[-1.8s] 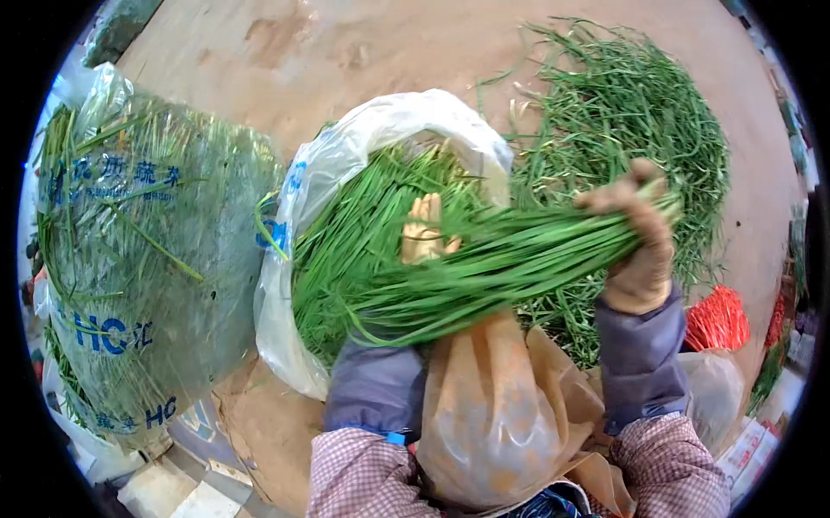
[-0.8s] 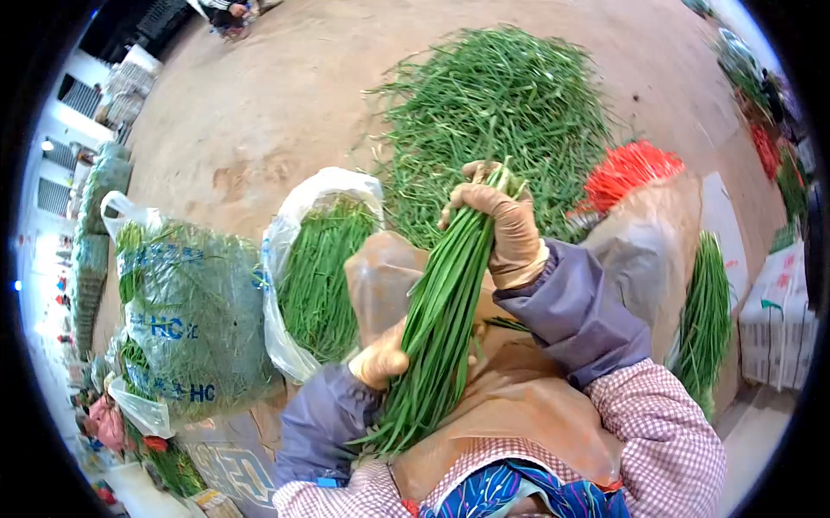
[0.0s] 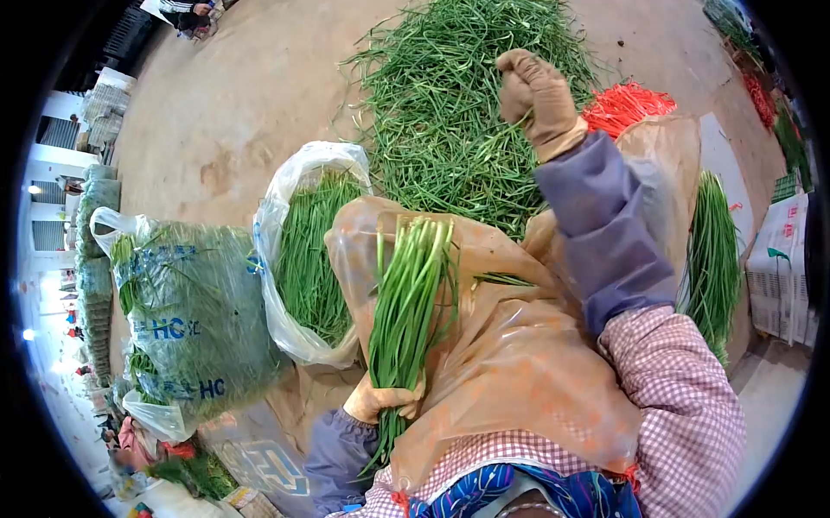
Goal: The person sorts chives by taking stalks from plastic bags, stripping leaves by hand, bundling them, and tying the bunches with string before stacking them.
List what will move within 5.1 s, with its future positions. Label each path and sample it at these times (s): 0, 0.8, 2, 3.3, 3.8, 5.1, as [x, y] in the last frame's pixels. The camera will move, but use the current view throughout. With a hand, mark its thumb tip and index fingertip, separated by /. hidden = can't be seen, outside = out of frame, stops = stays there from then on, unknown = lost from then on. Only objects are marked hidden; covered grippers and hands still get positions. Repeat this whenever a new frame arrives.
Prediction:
bunch of green chives: [406, 311] [394, 298] [388, 293] [430, 296] [385, 275] [400, 275]
left hand: [413, 399]/[422, 375] [402, 388]/[426, 358] [399, 387]/[424, 324] [435, 379]/[439, 357] [370, 347]/[341, 294] [384, 351]/[353, 290]
right hand: [518, 54]/[497, 64] [504, 118]/[506, 117] [430, 223]/[430, 212] [490, 142]/[484, 135] [502, 128]/[498, 121] [421, 240]/[420, 228]

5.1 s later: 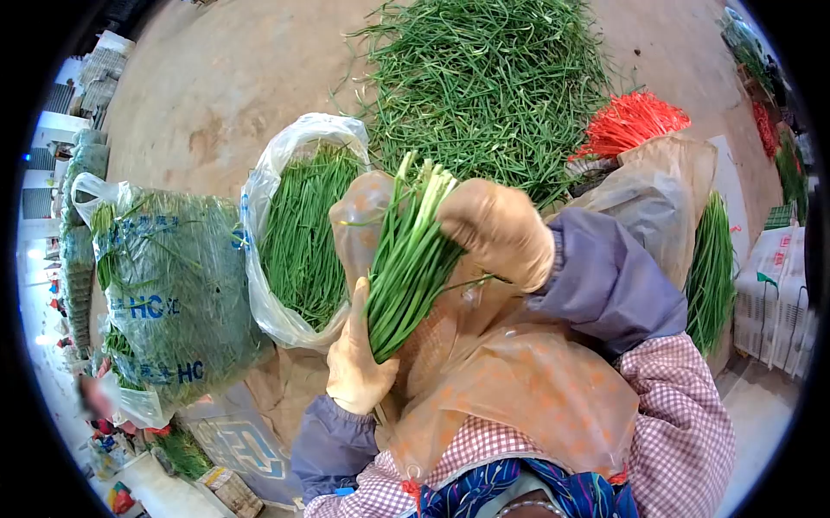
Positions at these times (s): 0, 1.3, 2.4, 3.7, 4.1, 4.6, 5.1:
bunch of green chives: [407, 265] [424, 275] [419, 273] [432, 276] stops
left hand: [383, 347]/[355, 280] [384, 351]/[389, 286] [384, 361]/[373, 285] [386, 351]/[382, 285] stops
right hand: [443, 232]/[443, 218] [456, 245]/[437, 212] [428, 309]/[415, 298] [471, 205]/[471, 177] [452, 202]/[450, 195] [494, 154]/[488, 132] [510, 119]/[505, 125]

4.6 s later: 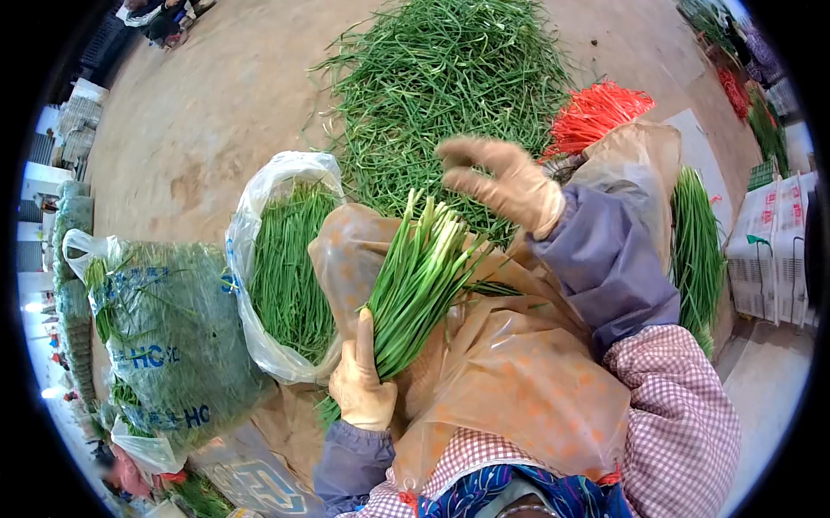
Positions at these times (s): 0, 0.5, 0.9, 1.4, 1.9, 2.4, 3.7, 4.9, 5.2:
bunch of green chives: [415, 295] [413, 295] [403, 296] [407, 291] [416, 294] [431, 318] [437, 327] stops
left hand: [374, 376]/[364, 312] [370, 379]/[361, 312] [378, 379]/[361, 315] [375, 380]/[354, 315] [400, 384]/[368, 322] [441, 404]/[393, 338] [444, 326]/[459, 276] [415, 306]/[432, 261] [417, 296]/[437, 253]
right hand: [449, 176]/[442, 154] [462, 138]/[459, 144] [420, 216]/[420, 204] [531, 101]/[546, 73] [460, 226]/[415, 224] [441, 225]/[413, 203] [446, 201]/[413, 175] [575, 66]/[568, 58] [441, 289]/[427, 270]

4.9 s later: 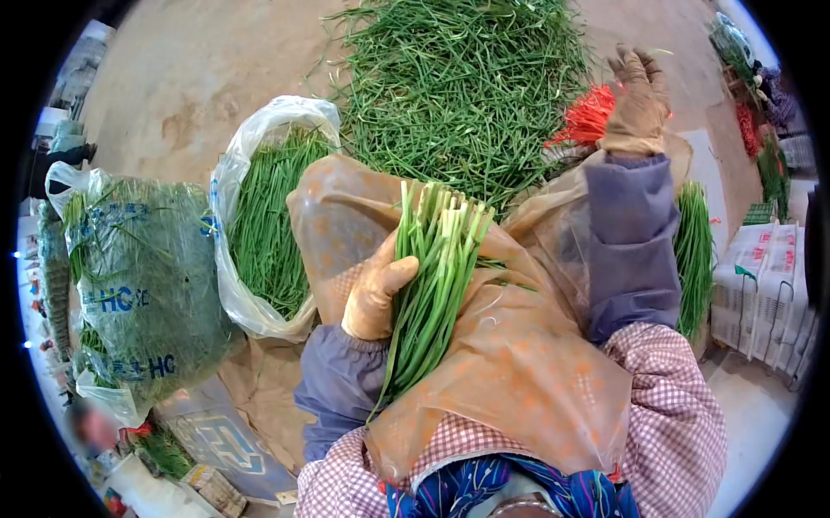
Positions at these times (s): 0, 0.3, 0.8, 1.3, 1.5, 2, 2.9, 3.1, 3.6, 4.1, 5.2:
bunch of green chives: [431, 287] [429, 292] [434, 283] [446, 275] [445, 286] [438, 277] [496, 287] [557, 238] [695, 126] [689, 195] [658, 161]
left hand: [413, 263]/[434, 219] [417, 253]/[441, 211] [405, 248]/[434, 218] [466, 280]/[456, 238] [470, 283]/[464, 240] [447, 286]/[452, 243] [524, 260]/[506, 205] [585, 143]/[556, 151] [697, 143]/[704, 117] [692, 212]/[699, 192] [668, 201]/[680, 197]
right hand: [615, 52]/[608, 44] [443, 248]/[432, 225] [533, 143]/[524, 131] [495, 173]/[494, 165] [445, 238]/[438, 202] [574, 110]/[549, 114] [571, 104]/[555, 115] [614, 191]/[591, 153] [688, 301]/[687, 296] [683, 271]/[686, 269] [753, 267]/[756, 247]

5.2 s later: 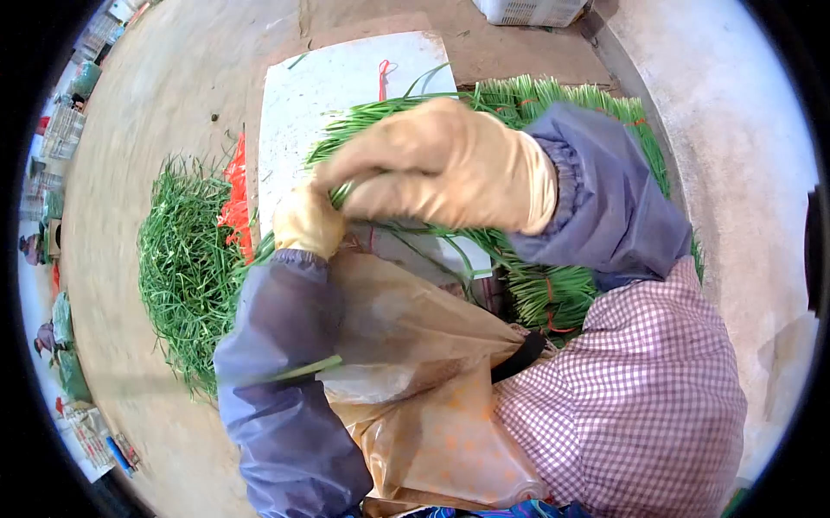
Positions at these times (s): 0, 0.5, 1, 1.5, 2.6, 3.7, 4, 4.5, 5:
bunch of green chives: [279, 240] [315, 227] [319, 222] [310, 175] [322, 175] [317, 185] [297, 184] [142, 397] [426, 65]
left hand: [334, 207]/[330, 178] [375, 210]/[370, 177] [379, 213]/[369, 180] [365, 159]/[359, 122] [366, 161]/[356, 134] [365, 162]/[356, 132] [347, 161]/[334, 118] [100, 374]/[68, 329] [279, 197]/[265, 158]
right hand: [360, 226]/[329, 174] [491, 214]/[490, 210] [521, 80]/[516, 84] [470, 91]/[474, 96] [544, 154]/[547, 175] [570, 124]/[556, 128] [583, 91]/[569, 89] [214, 422]/[130, 323] [426, 124]/[397, 81]

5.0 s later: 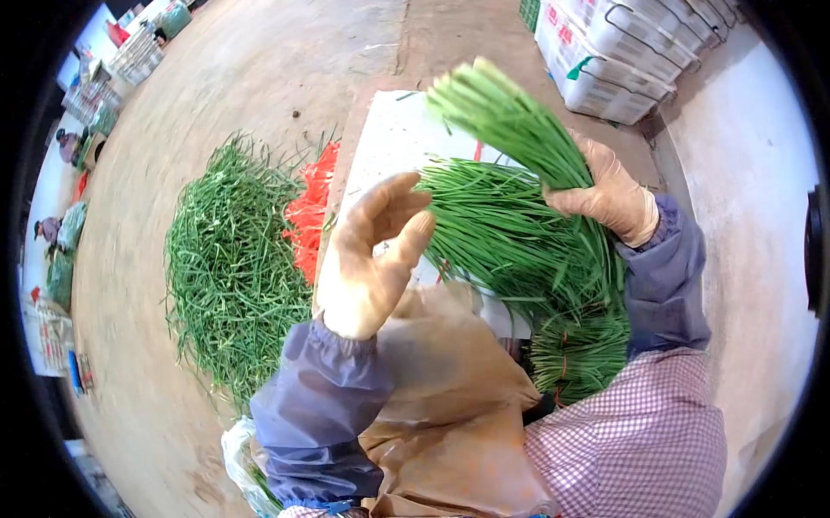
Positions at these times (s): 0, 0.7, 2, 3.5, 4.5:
bunch of green chives: hidden hidden [277, 497] outside [243, 502]
left hand: [428, 219]/[412, 180] [245, 474]/[235, 463] [257, 480]/[251, 480] [271, 507]/[252, 510] [338, 507]/[326, 516]
right hand: [540, 201]/[523, 159] [303, 323]/[270, 275] [259, 485]/[264, 488] outside [186, 481]/[179, 473]

